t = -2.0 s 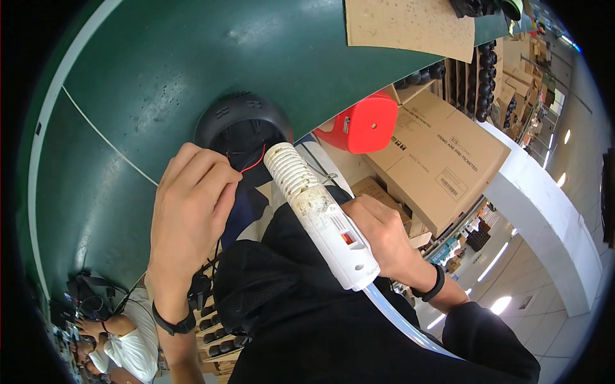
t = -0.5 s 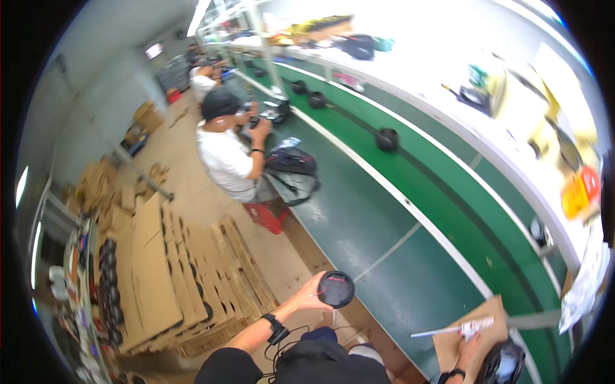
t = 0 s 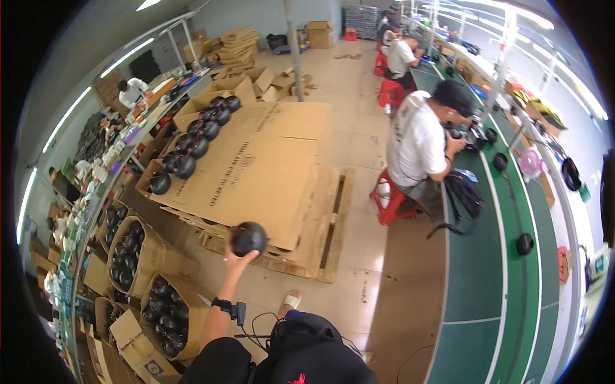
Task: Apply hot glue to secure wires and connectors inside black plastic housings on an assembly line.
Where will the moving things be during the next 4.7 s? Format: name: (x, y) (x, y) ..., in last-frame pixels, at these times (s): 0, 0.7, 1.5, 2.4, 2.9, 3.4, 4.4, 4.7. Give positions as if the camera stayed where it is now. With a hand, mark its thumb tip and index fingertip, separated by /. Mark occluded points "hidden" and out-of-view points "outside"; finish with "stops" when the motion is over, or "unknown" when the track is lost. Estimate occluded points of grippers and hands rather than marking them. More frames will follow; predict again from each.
white hot glue gun: outside outside outside outside outside outside outside (475, 375)
black plastic housing with wires: (248, 239) (174, 192) (175, 189) hidden hidden hidden hidden hidden
black plastic housing with wires: (525, 244) (525, 244) (525, 244) (525, 244) (525, 244) (514, 263) (441, 345) (461, 357)
left hand: (253, 253)/(231, 238) (181, 195)/(166, 194) (206, 256)/(207, 262) (402, 313)/(404, 312) (488, 268)/(487, 269) (516, 255)/(513, 254) (440, 336)/(443, 334) (471, 342)/(474, 342)
right hand: outside (354, 363)/(353, 359) (339, 368)/(341, 366) outside outside outside outside outside

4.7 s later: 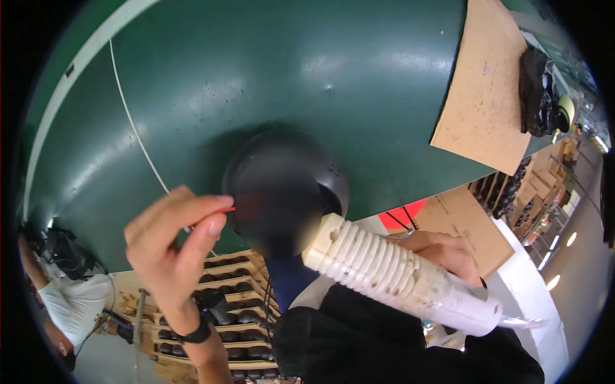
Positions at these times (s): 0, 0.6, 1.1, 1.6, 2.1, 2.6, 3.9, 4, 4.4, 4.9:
white hot glue gun: (402, 276) (345, 289) (354, 289) (351, 280) (387, 282) (377, 313) (373, 314) (377, 311) (511, 238) (510, 100)
black plastic housing with wires: (285, 192) (288, 195) (267, 196) (262, 196) (283, 192) (279, 194) (294, 189) (294, 188) (281, 189) (199, 348)
left hand: (213, 212)/(203, 181) (243, 155)/(248, 137) (216, 228)/(214, 209) (218, 257)/(208, 237) (293, 283)/(282, 268) (254, 246)/(244, 248) (276, 280)/(260, 276) (279, 279)/(260, 274) (315, 229)/(227, 166) (213, 338)/(193, 345)
right hand: (412, 299)/(403, 268) (380, 292)/(384, 274) (385, 295)/(389, 277) (388, 290)/(390, 273) (402, 301)/(408, 279) (408, 322)/(411, 300) (404, 328)/(408, 308) (408, 330)/(414, 308) (490, 266)/(491, 235) (494, 154)/(487, 108)

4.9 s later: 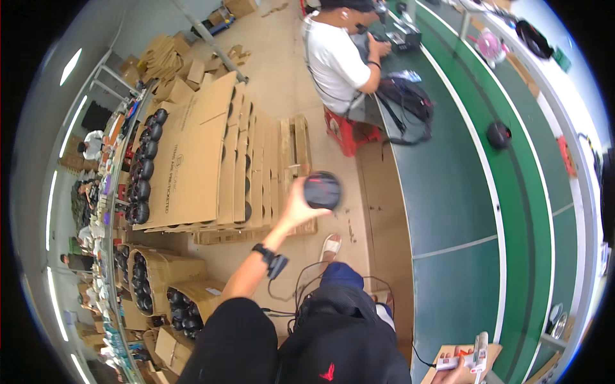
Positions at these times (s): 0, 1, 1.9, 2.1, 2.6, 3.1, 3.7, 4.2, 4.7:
white hot glue gun: (475, 356) (417, 211) (385, 166) (384, 156) (377, 160) (393, 185) (404, 242) (442, 323) (443, 327)
black plastic housing with wires: (322, 191) (176, 137) (171, 115) (170, 110) (171, 119) (167, 117) hidden hidden hidden
black plastic housing with wires: (499, 134) (499, 134) (499, 134) (499, 134) (499, 134) (499, 134) (499, 134) (499, 134) (511, 174)
left hand: (329, 213)/(312, 179) (180, 138)/(172, 138) (215, 117)/(221, 119) (187, 109)/(190, 109) (174, 122)/(159, 126) (186, 128)/(175, 129) (272, 160)/(283, 152) (421, 184)/(424, 186) (508, 162)/(510, 151)
right hand: (465, 354)/(472, 348) (411, 221)/(413, 223) (395, 169)/(403, 169) (380, 164)/(387, 166) (353, 167)/(357, 169) (383, 200)/(386, 201) (388, 251)/(396, 250) (425, 322)/(433, 319) (427, 326)/(434, 319)

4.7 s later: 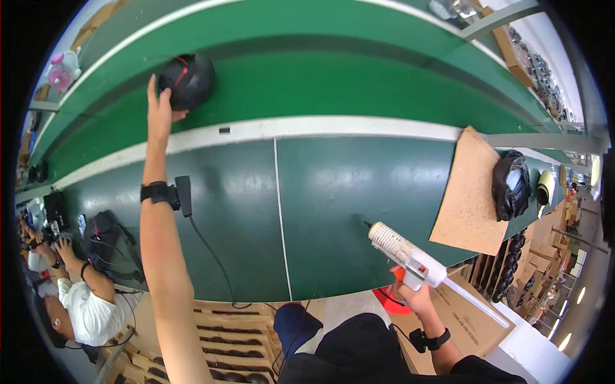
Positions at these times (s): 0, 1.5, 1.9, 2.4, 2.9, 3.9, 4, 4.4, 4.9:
white hot glue gun: (408, 256) (350, 307) (349, 308) (362, 308) (365, 313) (321, 313) (323, 315) stops
black plastic housing with wires: (186, 82) (259, 260) (253, 259) (267, 254) (261, 257) (262, 248) (261, 248) (252, 253) (253, 252)
left hand: (167, 89)/(155, 76) (231, 241)/(234, 233) (223, 256)/(227, 252) (269, 293)/(259, 281) (254, 285)/(249, 286) (244, 256)/(243, 253) (243, 257)/(242, 253) (235, 274)/(232, 268) (235, 281)/(231, 273)
right hand: (398, 287)/(393, 270) (350, 320)/(353, 317) (346, 320)/(348, 309) (363, 321)/(364, 317) (360, 329)/(354, 313) (323, 328)/(323, 308) (326, 329)/(324, 309) (334, 326)/(328, 310) (329, 327)/(322, 304)

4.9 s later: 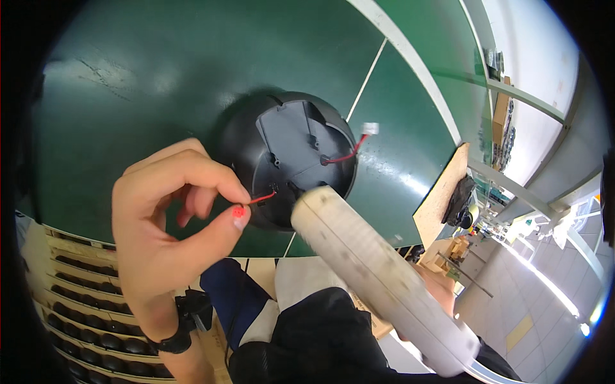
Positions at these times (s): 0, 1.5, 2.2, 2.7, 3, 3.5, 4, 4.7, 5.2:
white hot glue gun: (384, 280) hidden (415, 173) (395, 180) (409, 187) (440, 254) (446, 257) (373, 254) (359, 290)
black plastic housing with wires: (290, 159) outside hidden hidden hidden hidden hidden hidden hidden
black plastic housing with wires: hidden hidden hidden hidden hidden hidden hidden (281, 153) (332, 157)
left hand: (225, 219)/(229, 197) outside unknown
right hand: (382, 302)/(384, 268) (189, 140)/(195, 102) (353, 128)/(373, 102) (373, 203)/(372, 195) (387, 213)/(383, 202) (422, 274)/(421, 256) (429, 277)/(429, 254) (365, 283)/(359, 251) (362, 308)/(361, 283)

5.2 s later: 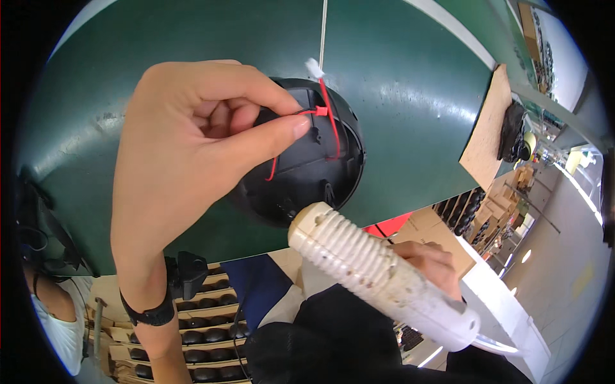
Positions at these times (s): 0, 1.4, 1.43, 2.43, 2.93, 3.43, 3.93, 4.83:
white hot glue gun: (384, 276) (382, 271) (380, 271) (360, 275) (370, 276) (380, 274) (390, 280) (450, 102)
black plastic housing with wires: (298, 154) (296, 148) (291, 151) (301, 173) (284, 174) (281, 172) (278, 173) (143, 291)
left hand: (289, 129)/(283, 120) (231, 218)/(218, 203) (232, 224)/(216, 203) (285, 147)/(291, 122) (217, 160)/(216, 150) (212, 184)/(203, 175) (201, 196)/(191, 156) (193, 325)/(104, 323)
right hand: (387, 297)/(386, 269) (388, 292)/(392, 272) (388, 292)/(391, 272) (380, 282)/(387, 262) (385, 288)/(390, 267) (392, 288)/(396, 267) (396, 300)/(397, 277) (429, 119)/(445, 109)

